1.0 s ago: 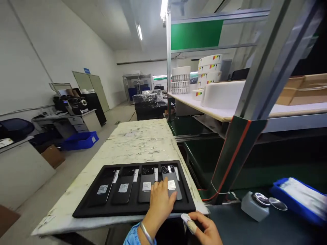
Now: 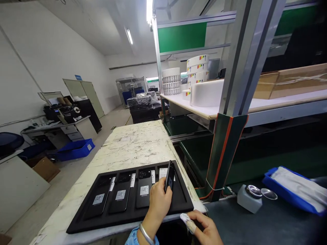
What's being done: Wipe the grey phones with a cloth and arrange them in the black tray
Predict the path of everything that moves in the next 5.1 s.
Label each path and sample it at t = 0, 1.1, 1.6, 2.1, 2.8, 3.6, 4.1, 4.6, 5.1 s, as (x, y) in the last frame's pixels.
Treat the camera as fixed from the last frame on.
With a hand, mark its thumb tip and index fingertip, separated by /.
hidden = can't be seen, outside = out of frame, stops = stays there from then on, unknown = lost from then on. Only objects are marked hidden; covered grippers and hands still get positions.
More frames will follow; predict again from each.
grey phone: (170, 177) (172, 181) (164, 164) (165, 181) (168, 188) (167, 189) (168, 188) stops
white cloth: (185, 220) (183, 216) (184, 216) (190, 220) (184, 220) (185, 217) (261, 191) (250, 187) (250, 189)
black foam tray: (133, 195) (133, 195) (129, 183) (129, 189) stops
left hand: (168, 186)/(169, 180) (168, 190)/(169, 190) (163, 175)/(162, 177) (160, 193)/(159, 197) (161, 203)/(160, 210) (166, 200)/(163, 197) (166, 200)/(165, 193) (166, 201)/(165, 195) (164, 201)/(165, 198)
right hand: (187, 221)/(184, 222) (184, 217)/(183, 219) (184, 217)/(183, 219) (193, 221)/(192, 218) (185, 221)/(186, 218) (185, 216)/(184, 218) (265, 191)/(263, 191) (254, 186)/(251, 186) (254, 187)/(256, 188)

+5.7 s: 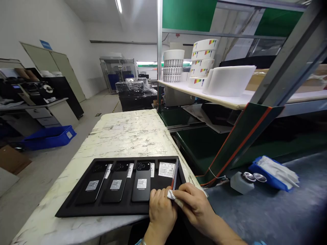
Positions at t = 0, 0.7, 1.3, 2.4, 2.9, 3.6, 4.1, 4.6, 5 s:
white cloth: (173, 196) (176, 164) (177, 160) (259, 179) (249, 176) (239, 187) (178, 163) (177, 163) (190, 167)
right hand: (181, 199)/(173, 195) (179, 169)/(174, 169) (177, 162)/(175, 164) (256, 180)/(250, 178) (256, 176)/(249, 175) (244, 188)/(237, 184) (182, 168)/(176, 166) (181, 170)/(175, 169) (189, 165)/(186, 167)

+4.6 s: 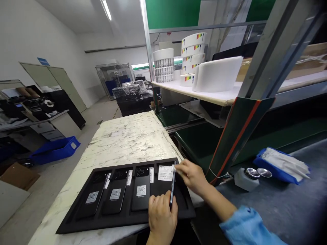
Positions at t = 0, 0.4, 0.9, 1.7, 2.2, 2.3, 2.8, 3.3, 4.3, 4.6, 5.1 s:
grey phone: (173, 185) (174, 185) (169, 187) (180, 199) (180, 193) (172, 193) (171, 226) (162, 221) (162, 218) (157, 208) (160, 211)
white cloth: (175, 167) (188, 170) (200, 184) (198, 189) (201, 179) (201, 186) (176, 182) (171, 239) (169, 237) outside outside
left hand: (171, 198)/(172, 194) (172, 197)/(172, 196) (169, 175)/(166, 174) (179, 203)/(182, 203) (176, 201)/(177, 199) (171, 195)/(170, 192) (170, 204)/(171, 208) (160, 200)/(163, 206) (160, 201)/(163, 209) (151, 194)/(156, 207) (154, 195)/(163, 199)
right hand: (179, 174)/(173, 173) (188, 168)/(185, 170) (202, 184)/(198, 183) (206, 191)/(196, 187) (201, 185)/(193, 183) (199, 182)/(194, 181) (187, 184)/(181, 181) (185, 236)/(172, 233) (181, 239)/(171, 236) outside outside

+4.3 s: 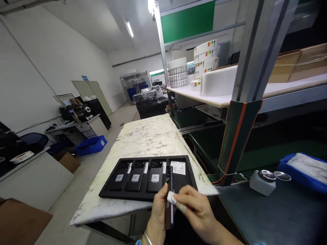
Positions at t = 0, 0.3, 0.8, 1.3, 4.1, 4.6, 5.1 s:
grey phone: (170, 196) (166, 189) (169, 190) (174, 185) (179, 166) stops
grey phone: (155, 176) (155, 176) (155, 176) (155, 176) (165, 177) (164, 174) (163, 170)
white cloth: (172, 198) (169, 214) (168, 215) (179, 193) (185, 188) (174, 184) (153, 187)
left hand: (169, 182)/(171, 189) (162, 178)/(166, 186) (164, 177)/(171, 181) (169, 174)/(179, 177) (162, 182)/(157, 168) (161, 187)/(161, 186) (157, 189)/(160, 193)
right hand: (181, 201)/(173, 197) (181, 226)/(169, 216) (182, 221)/(170, 211) (186, 210)/(176, 201) (190, 192)/(183, 187) (179, 188)/(172, 183) (157, 186)/(153, 189)

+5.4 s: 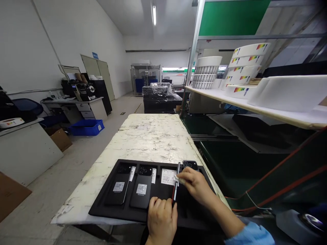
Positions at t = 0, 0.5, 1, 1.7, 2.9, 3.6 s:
grey phone: (176, 184) (175, 183) (176, 184) (177, 177) (176, 193) (181, 200)
white cloth: (177, 178) (177, 176) (180, 164) (199, 179) (212, 185) outside
left hand: (172, 203)/(173, 202) (172, 203)/(173, 204) (172, 203)/(173, 205) (174, 182)/(173, 180) (178, 192)/(174, 186) (176, 192)/(182, 206)
right hand: (181, 178)/(176, 179) (179, 179)/(174, 178) (182, 165)/(178, 165) (200, 175)/(196, 173) (215, 186)/(208, 183) outside

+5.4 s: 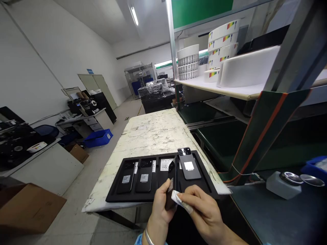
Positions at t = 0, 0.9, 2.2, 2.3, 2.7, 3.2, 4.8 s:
grey phone: (172, 182) (174, 174) (163, 154) (164, 154) (166, 157) (162, 158) (166, 164)
white cloth: (177, 198) (178, 188) (202, 186) (203, 185) (203, 186) (202, 187) hidden
left hand: (170, 178)/(172, 185) (171, 175)/(175, 174) (164, 159)/(161, 152) (168, 159)/(165, 150) (172, 162)/(167, 149) (159, 157)/(157, 148) (151, 178)/(143, 167)
right hand: (187, 203)/(177, 196) (189, 192)/(181, 184) (209, 189)/(203, 184) stops

